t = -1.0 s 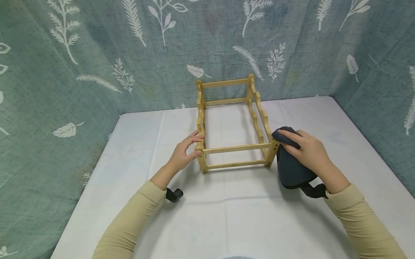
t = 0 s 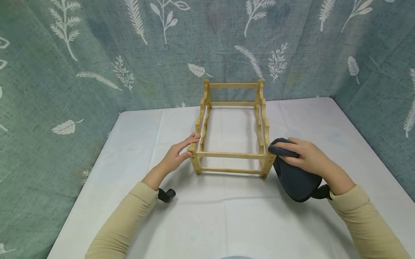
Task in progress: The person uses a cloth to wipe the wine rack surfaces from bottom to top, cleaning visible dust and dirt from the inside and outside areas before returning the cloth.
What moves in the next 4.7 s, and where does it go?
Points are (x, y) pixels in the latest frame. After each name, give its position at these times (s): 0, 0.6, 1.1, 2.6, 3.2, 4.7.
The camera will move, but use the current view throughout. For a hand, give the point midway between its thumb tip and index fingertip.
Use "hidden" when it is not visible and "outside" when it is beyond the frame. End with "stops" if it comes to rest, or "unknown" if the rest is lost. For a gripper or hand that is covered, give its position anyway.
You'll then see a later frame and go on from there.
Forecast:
wooden wine rack: (233, 128) (234, 133) (238, 132) (240, 132) (241, 129) (244, 125)
dark gray cloth: (294, 172) (281, 187) (255, 193) (315, 136) (321, 142) (317, 155)
left hand: (188, 146) (179, 136) (175, 120) (219, 165) (206, 157) (188, 136)
right hand: (269, 152) (253, 170) (226, 172) (292, 111) (296, 117) (298, 133)

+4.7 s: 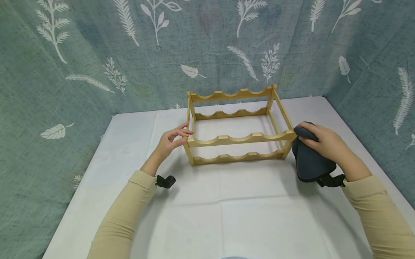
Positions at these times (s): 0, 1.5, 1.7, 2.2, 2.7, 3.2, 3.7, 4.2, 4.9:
dark gray cloth: (311, 155) (217, 170) (226, 169) (265, 168) (287, 169) (287, 172) (238, 172) (221, 173) (261, 171)
right hand: (291, 132) (189, 161) (198, 160) (235, 156) (259, 154) (261, 157) (211, 161) (195, 163) (236, 157)

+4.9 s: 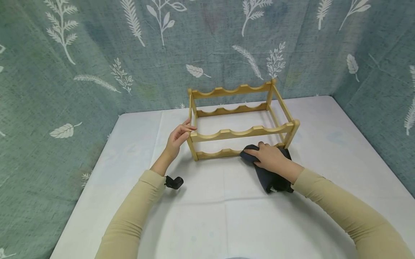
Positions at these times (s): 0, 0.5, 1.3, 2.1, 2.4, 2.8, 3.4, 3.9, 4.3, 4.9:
dark gray cloth: (266, 170) (292, 171) (305, 153) (308, 161) (312, 149) (314, 144) (310, 162) (286, 162) (251, 159) (215, 159)
right hand: (241, 157) (267, 155) (279, 138) (281, 154) (284, 145) (287, 137) (283, 155) (263, 152) (226, 148) (190, 147)

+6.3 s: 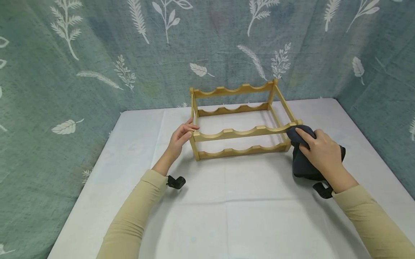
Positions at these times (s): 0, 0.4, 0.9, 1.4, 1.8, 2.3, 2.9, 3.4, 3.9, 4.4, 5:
dark gray cloth: (307, 154) (285, 161) (262, 155) (305, 154) (264, 170) (210, 164) (217, 177) (260, 166) (318, 157) (313, 145) (304, 143)
left hand: (185, 132) (186, 132) (185, 132) (186, 132) (186, 132) (184, 133) (185, 133) (185, 133) (189, 132) (215, 131) (223, 131)
right hand: (289, 137) (264, 145) (241, 141) (289, 137) (245, 154) (186, 152) (192, 161) (248, 149) (315, 137) (310, 125) (297, 119)

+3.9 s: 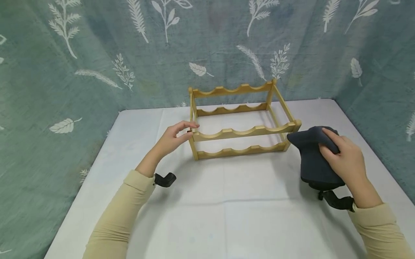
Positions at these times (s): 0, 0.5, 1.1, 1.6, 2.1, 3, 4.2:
wooden wine rack: (240, 122) (240, 122) (240, 122) (239, 122) (236, 128) (236, 136) (236, 136)
dark gray cloth: (316, 157) (311, 145) (303, 143) (303, 146) (304, 156) (322, 148) (216, 128)
left hand: (189, 132) (215, 130) (223, 131) (223, 134) (219, 142) (200, 137) (179, 136)
right hand: (314, 137) (309, 125) (296, 119) (294, 124) (291, 135) (308, 126) (191, 123)

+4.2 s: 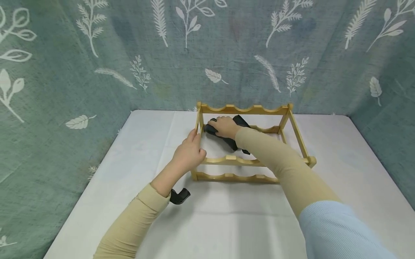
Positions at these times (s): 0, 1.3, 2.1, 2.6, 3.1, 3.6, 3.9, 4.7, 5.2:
dark gray cloth: (228, 135) (241, 136) (275, 143) (247, 139) (233, 138) (274, 142) (267, 142) (216, 119) (240, 120)
right hand: (203, 129) (219, 135) (262, 135) (230, 133) (220, 134) (267, 135) (258, 135) (203, 117) (227, 118)

